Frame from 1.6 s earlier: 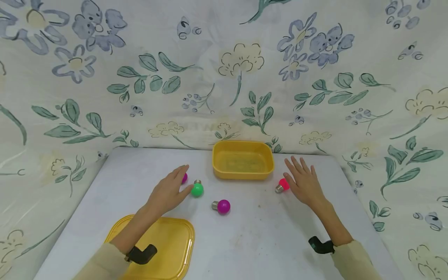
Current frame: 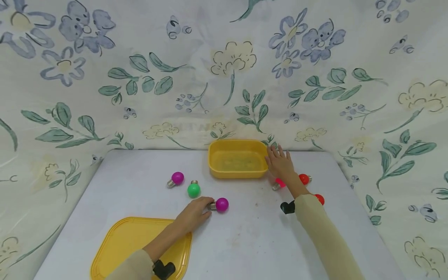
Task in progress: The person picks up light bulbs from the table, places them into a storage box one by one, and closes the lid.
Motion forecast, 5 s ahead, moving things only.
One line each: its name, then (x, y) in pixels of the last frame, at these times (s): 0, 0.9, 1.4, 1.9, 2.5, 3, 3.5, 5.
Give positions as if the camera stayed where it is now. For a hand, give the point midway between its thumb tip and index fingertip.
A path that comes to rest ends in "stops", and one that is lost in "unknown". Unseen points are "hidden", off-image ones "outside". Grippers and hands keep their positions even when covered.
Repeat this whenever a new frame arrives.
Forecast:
purple light bulb: (221, 205) (222, 204) (223, 189) (222, 166) (222, 159) (224, 160) (228, 163) (228, 170)
left hand: (202, 205) (205, 205) (207, 192) (207, 169) (206, 162) (208, 162) (212, 164) (191, 155)

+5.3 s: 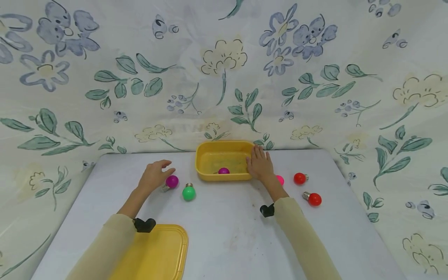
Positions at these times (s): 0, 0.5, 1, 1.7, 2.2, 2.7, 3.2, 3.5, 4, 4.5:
purple light bulb: (171, 182) (171, 182) (172, 179) (202, 159) (217, 157) (220, 159) (220, 163) stops
left hand: (163, 166) (157, 182) (157, 181) (187, 162) (203, 160) (205, 163) (204, 165) (204, 165) (205, 161) (193, 167)

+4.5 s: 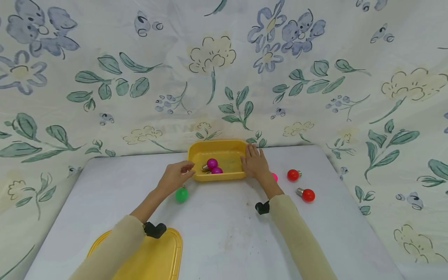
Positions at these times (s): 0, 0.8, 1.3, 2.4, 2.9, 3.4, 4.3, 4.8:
green light bulb: (182, 195) (182, 193) (183, 193) (196, 166) (201, 158) (202, 156) (206, 156) (206, 158)
left hand: (184, 168) (173, 191) (173, 190) (186, 166) (191, 158) (192, 155) (194, 154) (195, 158)

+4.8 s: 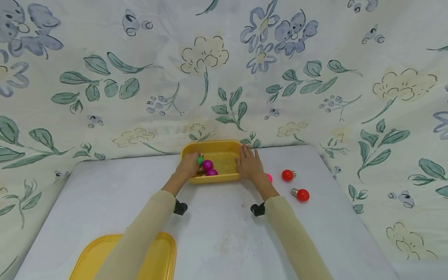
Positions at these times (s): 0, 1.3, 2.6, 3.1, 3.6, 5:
pink light bulb: (270, 179) (270, 179) (270, 179) (270, 179) (265, 181) (245, 165)
left hand: (188, 159) (176, 153) (176, 155) unknown

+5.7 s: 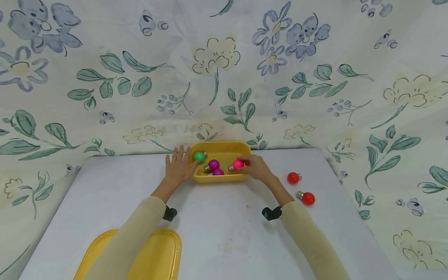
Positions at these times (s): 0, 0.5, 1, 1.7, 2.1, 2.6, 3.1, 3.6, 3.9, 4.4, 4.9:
right hand: (226, 163) (223, 167) (222, 168) (222, 168) (222, 168) (221, 167) (227, 165) (249, 166) (268, 174) (289, 184) (294, 193)

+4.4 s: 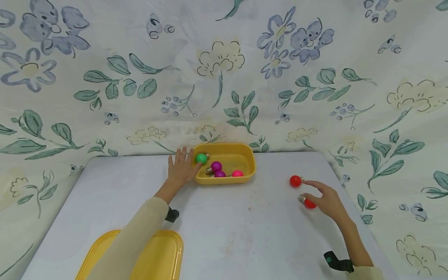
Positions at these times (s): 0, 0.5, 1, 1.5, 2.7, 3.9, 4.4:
red light bulb: (309, 203) (309, 203) (309, 202) (309, 202) (276, 177) (239, 161) (236, 162)
right hand: (291, 187) (297, 196) (295, 199) (296, 200) (264, 176) (228, 160) (226, 161)

